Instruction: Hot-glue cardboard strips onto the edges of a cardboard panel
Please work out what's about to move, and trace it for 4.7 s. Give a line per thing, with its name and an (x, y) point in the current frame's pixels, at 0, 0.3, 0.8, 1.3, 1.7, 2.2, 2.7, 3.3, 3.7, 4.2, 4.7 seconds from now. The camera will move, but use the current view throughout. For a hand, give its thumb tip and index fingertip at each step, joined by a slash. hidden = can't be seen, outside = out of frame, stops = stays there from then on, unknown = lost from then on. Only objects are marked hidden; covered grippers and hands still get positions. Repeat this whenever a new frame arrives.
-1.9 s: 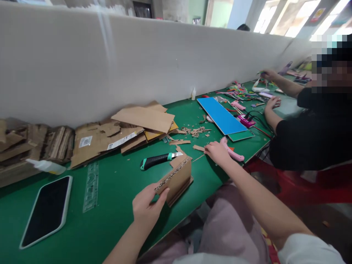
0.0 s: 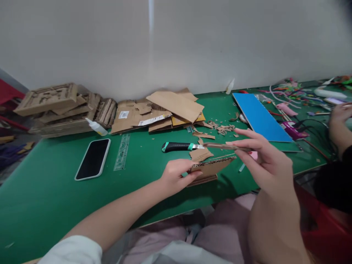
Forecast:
rectangular cardboard panel: (211, 169) (209, 172) (200, 175) (199, 178) (198, 179) (204, 174) (199, 177) (200, 176) (209, 171) (214, 171) (214, 172)
short cardboard strip: (221, 146) (242, 162) (214, 171) (215, 177) (214, 178) (210, 180) (205, 182) (205, 183) (209, 184) (220, 189) (217, 191)
left hand: (201, 172)/(200, 172) (200, 175)/(203, 171) (199, 176)/(204, 174) (200, 179)/(206, 173) (199, 179)/(206, 174) (200, 180)/(206, 174) (200, 180)/(205, 174) (200, 180)/(205, 174) (198, 180)/(206, 174) (202, 185)/(213, 170) (198, 184)/(212, 170)
right hand: (238, 149)/(234, 146) (240, 157)/(241, 150) (223, 172)/(212, 158) (222, 178)/(213, 165) (221, 180)/(212, 167) (215, 183)/(206, 168) (217, 179)/(202, 174) (212, 182)/(201, 174) (215, 180)/(206, 174) (241, 176)/(237, 176) (240, 174)/(235, 176)

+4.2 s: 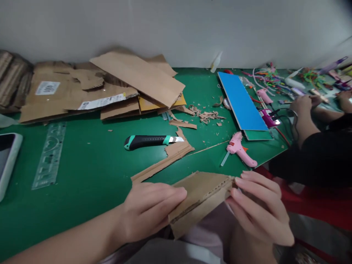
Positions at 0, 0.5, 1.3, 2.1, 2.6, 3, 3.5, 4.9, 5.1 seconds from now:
short cardboard strip: (203, 210) (201, 212) (200, 211) (197, 212) (191, 220) (191, 220) (192, 223) (203, 209) (206, 208)
left hand: (179, 216)/(197, 194) (173, 211)/(195, 191) unknown
right hand: (230, 187)/(228, 194) (229, 185)/(225, 192) (227, 183)/(224, 188) unknown

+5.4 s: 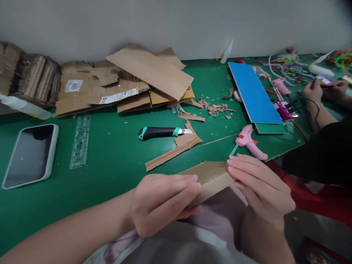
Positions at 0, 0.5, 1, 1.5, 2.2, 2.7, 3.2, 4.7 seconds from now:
rectangular cardboard panel: (205, 171) (204, 172) (203, 172) (209, 169) (212, 168) (213, 170) (216, 169) (124, 192)
short cardboard strip: (212, 187) (212, 188) (210, 189) (216, 185) (219, 183) (220, 183) (223, 181) (90, 184)
right hand: (231, 180)/(231, 170) (231, 179)/(230, 170) (222, 185)/(218, 176) (221, 186)/(219, 177) (225, 183)/(226, 170) (226, 181)/(226, 169) (234, 173)/(241, 165) (104, 165)/(112, 166)

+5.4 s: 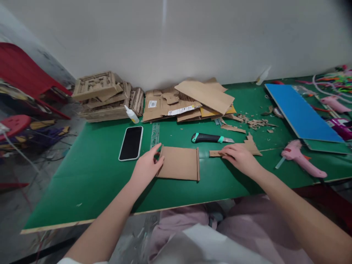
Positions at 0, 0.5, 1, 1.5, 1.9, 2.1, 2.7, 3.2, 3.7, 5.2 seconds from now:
rectangular cardboard panel: (179, 164) (193, 157) (193, 156) (188, 154) (186, 153) (186, 153) (186, 154) (189, 148) (189, 148) (187, 152)
short cardboard strip: (160, 158) (175, 156) (175, 156) (170, 153) (169, 152) (168, 152) (168, 153) (172, 148) (172, 149) (170, 152)
left hand: (164, 157)/(162, 144) (176, 149)/(174, 137) (177, 148)/(172, 135) (172, 146)/(167, 136) (170, 147)/(168, 138) (170, 147)/(169, 139) (170, 147)/(170, 141) (173, 142)/(173, 138) (172, 143)/(173, 139) (172, 146)/(163, 129)
right hand: (223, 156)/(219, 154) (209, 137)/(207, 133) (209, 154)/(209, 146) (205, 151)/(203, 145) (205, 151)/(202, 145) (205, 151)/(202, 146) (204, 151)/(202, 145) (206, 144)/(203, 139) (207, 145)/(203, 140) (203, 145)/(199, 132)

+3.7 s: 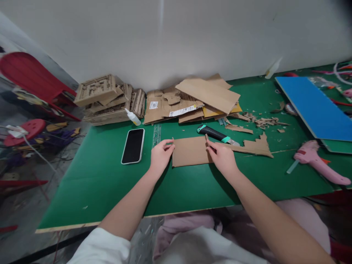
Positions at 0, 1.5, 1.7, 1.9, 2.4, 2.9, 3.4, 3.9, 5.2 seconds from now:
rectangular cardboard panel: (190, 151) (189, 155) (189, 155) (189, 155) (190, 154) (203, 163) (210, 172) (210, 177) (215, 167)
short cardboard strip: (173, 152) (171, 155) (171, 156) (172, 155) (171, 152) (172, 149) (173, 153) (171, 156) (186, 165)
left hand: (174, 146)/(174, 142) (173, 149)/(164, 131) (173, 149)/(165, 132) (174, 148)/(168, 132) (175, 149)/(166, 138) (175, 157)/(170, 148) (175, 159)/(174, 150) (174, 160)/(174, 152) (181, 168)/(185, 157)
right hand: (210, 148)/(205, 142) (205, 147)/(200, 134) (205, 147)/(200, 135) (206, 148)/(200, 136) (208, 146)/(214, 131) (216, 168)/(219, 163) (220, 180)/(221, 176) (221, 188)/(222, 184) (246, 180)/(267, 165)

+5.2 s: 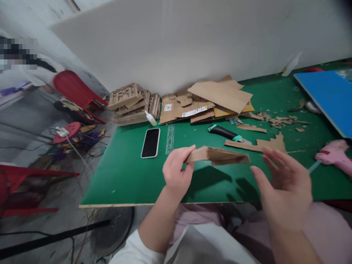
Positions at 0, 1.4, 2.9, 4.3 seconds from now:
rectangular cardboard panel: (223, 156) (236, 206) (233, 204) (246, 216)
short cardboard strip: (197, 154) (227, 145) (235, 152) (234, 151)
left hand: (192, 157)/(196, 148) (222, 151)/(208, 129) (240, 165)/(242, 135) (233, 158)/(228, 127)
right hand: (253, 170)/(273, 155) (248, 153)/(239, 152) (255, 160)/(238, 151) (245, 157)/(232, 150)

